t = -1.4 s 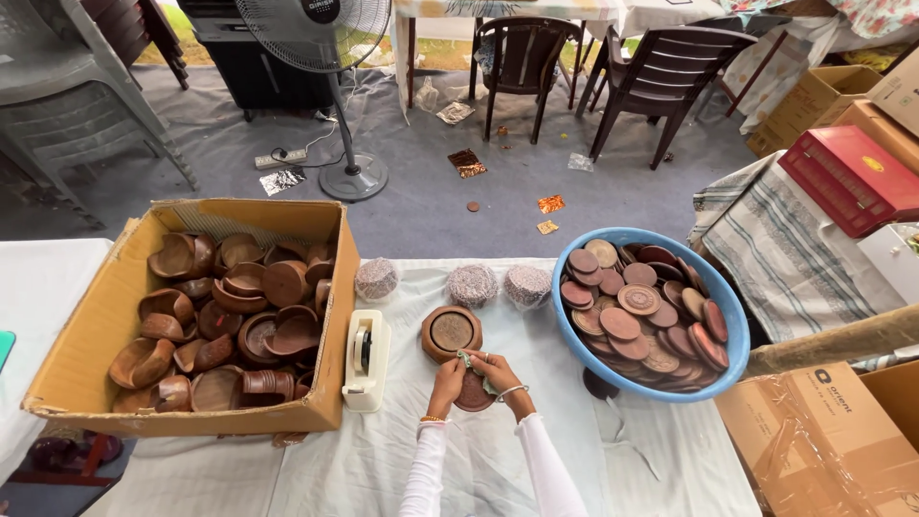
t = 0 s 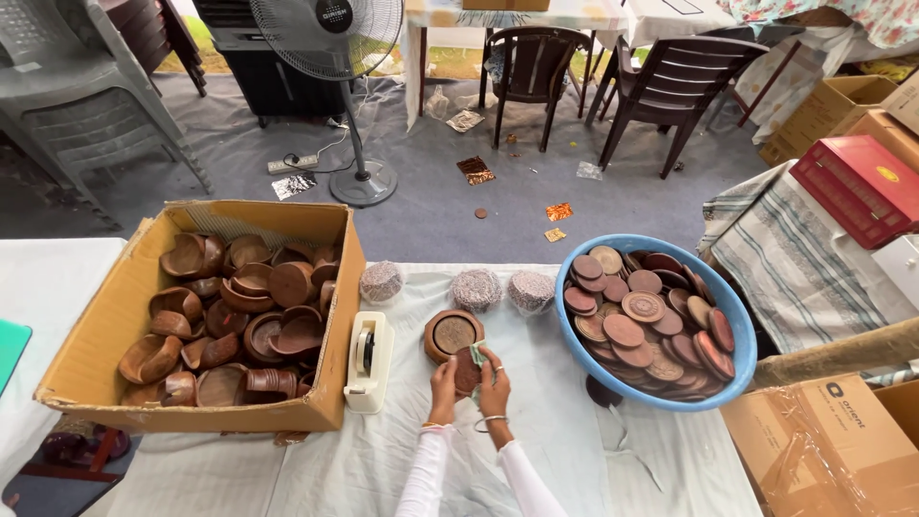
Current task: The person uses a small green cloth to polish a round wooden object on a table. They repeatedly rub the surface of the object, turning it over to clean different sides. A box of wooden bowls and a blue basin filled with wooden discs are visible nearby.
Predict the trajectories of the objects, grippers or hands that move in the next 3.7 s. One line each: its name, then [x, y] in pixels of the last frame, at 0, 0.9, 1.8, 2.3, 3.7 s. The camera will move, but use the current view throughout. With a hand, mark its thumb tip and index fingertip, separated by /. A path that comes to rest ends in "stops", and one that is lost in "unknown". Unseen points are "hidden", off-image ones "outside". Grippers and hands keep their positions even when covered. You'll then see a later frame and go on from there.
small green cloth: [478, 359] [493, 410] [460, 374] [455, 382] [485, 420]
round wooden disc: [465, 372] [480, 395] hidden hidden [445, 336]
left hand: [452, 355]/[461, 360] [473, 375]/[482, 384] [445, 361]/[470, 352] [440, 370]/[468, 357] [450, 354]/[459, 339]
right hand: [486, 360]/[483, 346] [488, 372]/[475, 368] [453, 382]/[445, 361] [449, 391]/[443, 366] [497, 397]/[489, 412]

